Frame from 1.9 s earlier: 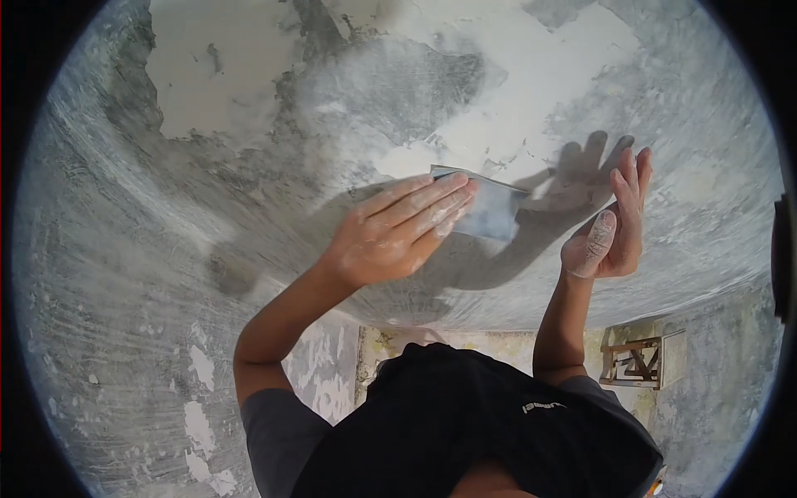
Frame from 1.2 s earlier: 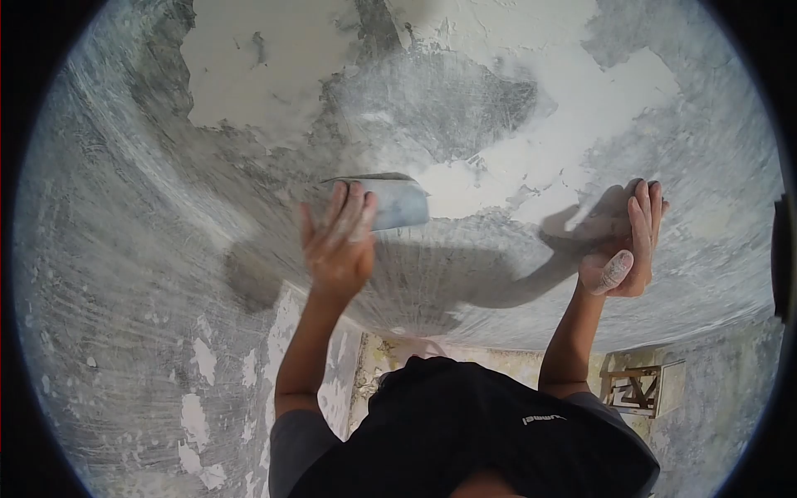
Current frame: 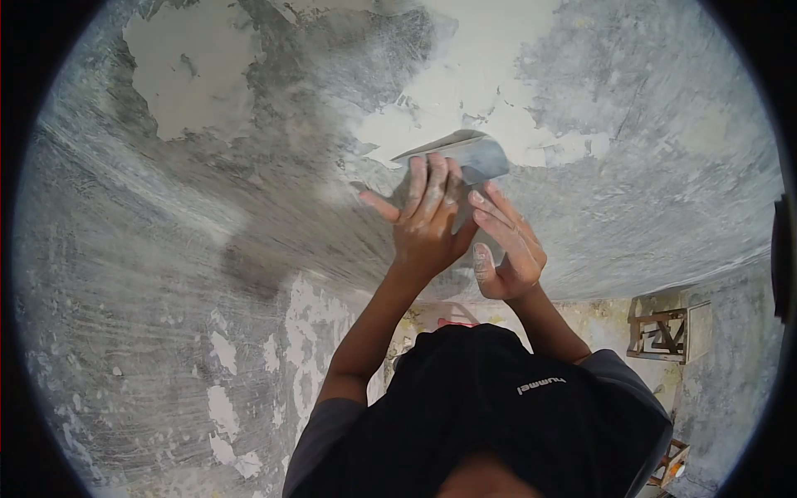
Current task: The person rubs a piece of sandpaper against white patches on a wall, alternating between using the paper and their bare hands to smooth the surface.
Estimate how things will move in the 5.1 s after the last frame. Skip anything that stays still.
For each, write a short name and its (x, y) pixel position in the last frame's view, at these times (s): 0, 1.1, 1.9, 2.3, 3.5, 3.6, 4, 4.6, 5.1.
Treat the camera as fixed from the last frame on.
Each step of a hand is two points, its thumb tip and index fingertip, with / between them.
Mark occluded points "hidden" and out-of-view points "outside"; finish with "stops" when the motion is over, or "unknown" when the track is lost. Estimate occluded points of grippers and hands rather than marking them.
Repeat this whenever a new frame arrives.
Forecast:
blue-gray sandpaper sheet: (458, 157) (504, 147) (520, 139) (456, 163) (503, 146) (476, 146) (483, 165) (498, 182) (611, 156)
left hand: (476, 208)/(450, 170) (427, 193)/(378, 138) (410, 182)/(394, 145) (375, 182)/(364, 153) (396, 197)/(365, 147) (396, 196)/(366, 147) (393, 197)/(362, 147) (397, 194)/(364, 143) (395, 191)/(368, 144)
right hand: (487, 238)/(476, 213) (495, 172)/(491, 145) (513, 160)/(499, 136) (479, 178)/(464, 156) (503, 165)/(487, 146) (488, 166)/(476, 143) (501, 176)/(491, 157) (530, 185)/(522, 170) (582, 165)/(586, 149)

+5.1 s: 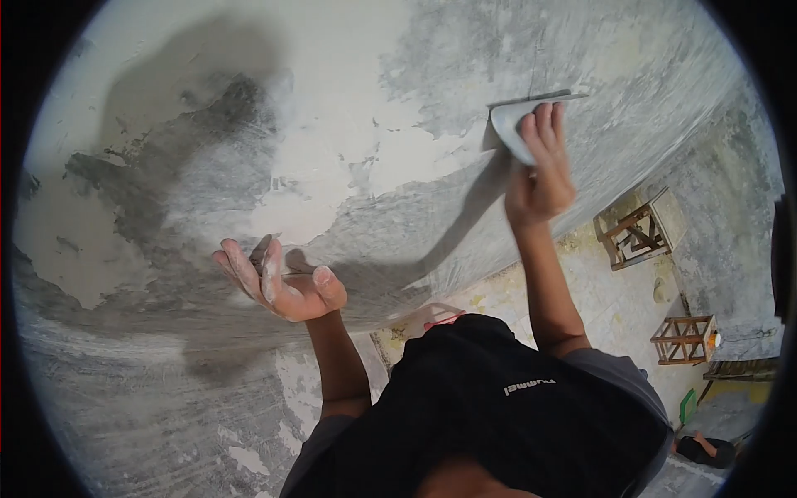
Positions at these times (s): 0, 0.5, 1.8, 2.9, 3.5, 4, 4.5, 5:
blue-gray sandpaper sheet: (526, 124) (399, 199) (430, 203) (470, 154) (503, 128) (391, 236) (400, 197) (411, 265)
left hand: (315, 273)/(267, 237) (320, 276)/(260, 241) (335, 294)/(248, 262) (345, 275)/(276, 238) (347, 273)/(276, 239) (374, 264)/(259, 228) (368, 258)/(261, 226) (381, 303)/(384, 309)
right hand: (498, 148)/(496, 130) (435, 199)/(420, 176) (455, 195)/(437, 182) (476, 169)/(473, 149) (502, 160)/(496, 126) (411, 271)/(383, 251) (455, 193)/(423, 181) (444, 238)/(414, 242)

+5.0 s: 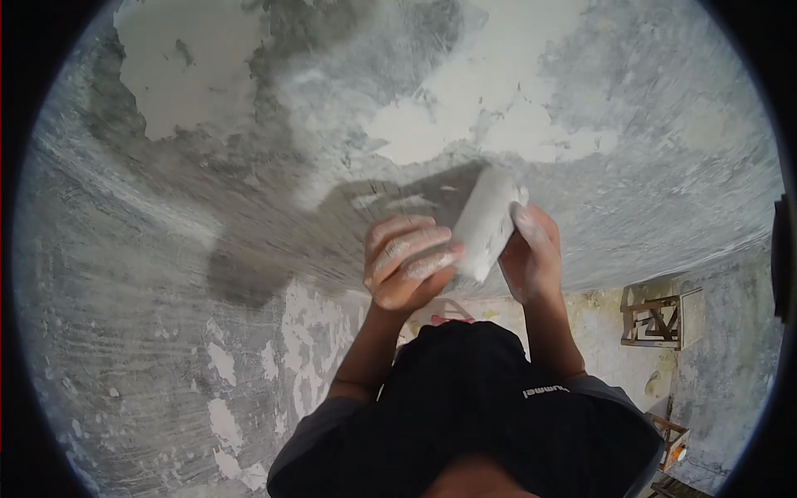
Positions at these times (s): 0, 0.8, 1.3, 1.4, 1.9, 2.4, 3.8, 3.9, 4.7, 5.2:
blue-gray sandpaper sheet: (487, 222) (438, 110) hidden outside outside (437, 4) outside outside hidden outside
left hand: (447, 245)/(454, 246) (391, 182)/(372, 157) (406, 165)/(350, 125) (407, 166)/(349, 124) (414, 182)/(332, 140) (422, 161)/(337, 116) (427, 172)/(333, 116) (429, 171)/(333, 114) (427, 165)/(334, 107) (420, 162)/(331, 122)
right hand: (524, 210)/(498, 204) (484, 165)/(438, 139) outside (471, 25)/outside outside (484, 54)/(439, 15) (431, 28)/(377, 16) outside outside (471, 30)/(415, 10)

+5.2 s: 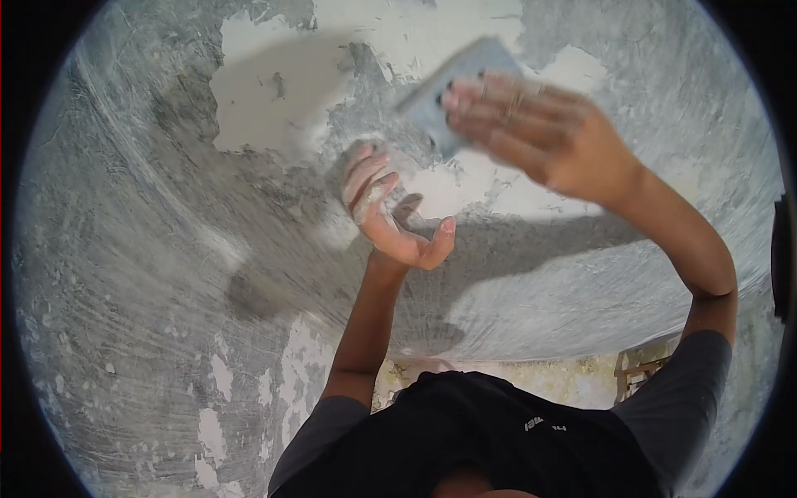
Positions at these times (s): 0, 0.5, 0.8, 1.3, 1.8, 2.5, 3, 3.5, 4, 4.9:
blue-gray sandpaper sheet: (461, 95) (449, 8) (435, 73) (411, 3) (430, 10) outside outside outside outside hidden
left hand: (447, 215)/(392, 175) (450, 220)/(387, 175) (444, 223)/(377, 176) (433, 219)/(373, 181) (443, 215)/(384, 180) (447, 173)/(408, 140) (447, 138)/(405, 107) (444, 142)/(414, 113) (446, 148)/(413, 118) (513, 108)/(488, 62)
right hand: (495, 121)/(461, 104) (490, 76)/(447, 54) (478, 94)/(440, 74) (455, 59)/(413, 37) (485, 38)/(441, 14) outside outside outside outside outside

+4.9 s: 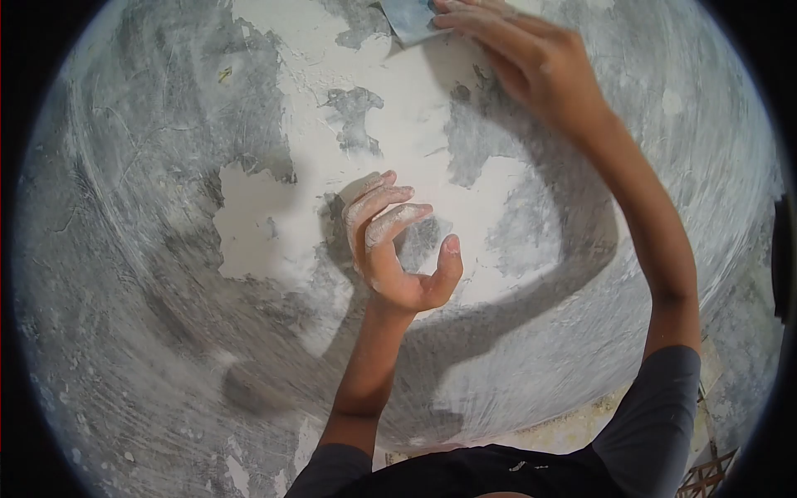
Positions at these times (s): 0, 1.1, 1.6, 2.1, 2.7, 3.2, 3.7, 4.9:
blue-gray sandpaper sheet: (416, 16) (415, 72) (432, 67) (449, 63) (457, 81) (451, 41) (444, 4) (467, 47)
left hand: (449, 233)/(424, 207) (454, 241)/(434, 214) (458, 242)/(437, 217) (459, 251)/(436, 228) (462, 245)/(441, 222) stops
right hand: (472, 65)/(436, 42) (458, 83)/(422, 63) (498, 40)/(473, 15) (505, 53)/(482, 28) (491, 90)/(472, 64) (497, 58)/(476, 30) (492, 56)/(471, 30) (510, 62)/(486, 38)

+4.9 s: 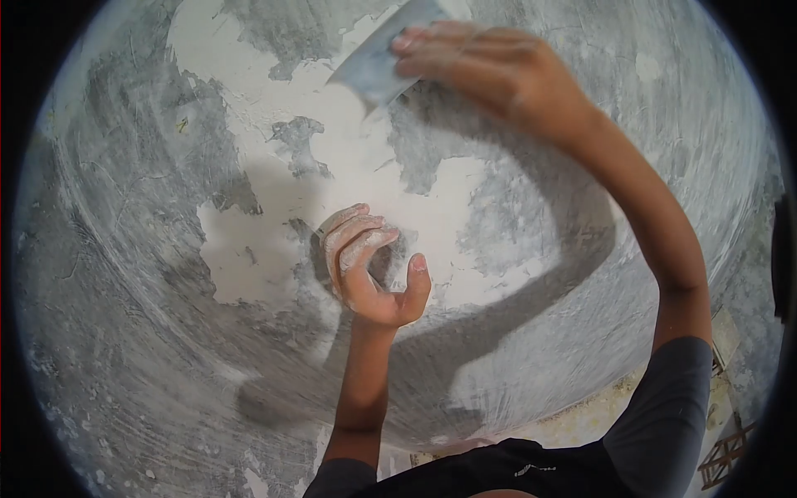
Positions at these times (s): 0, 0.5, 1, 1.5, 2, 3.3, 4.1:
blue-gray sandpaper sheet: (390, 54) (399, 25) outside outside outside outside hidden
left hand: (415, 253)/(390, 232) (418, 256)/(392, 237) (431, 247)/(401, 217) (421, 237)/(395, 208) (425, 242)/(400, 214) (421, 243)/(401, 220) (433, 231)/(420, 206)
right hand: (440, 58)/(407, 39) outside (458, 11)/outside outside (560, 1)/outside outside outside

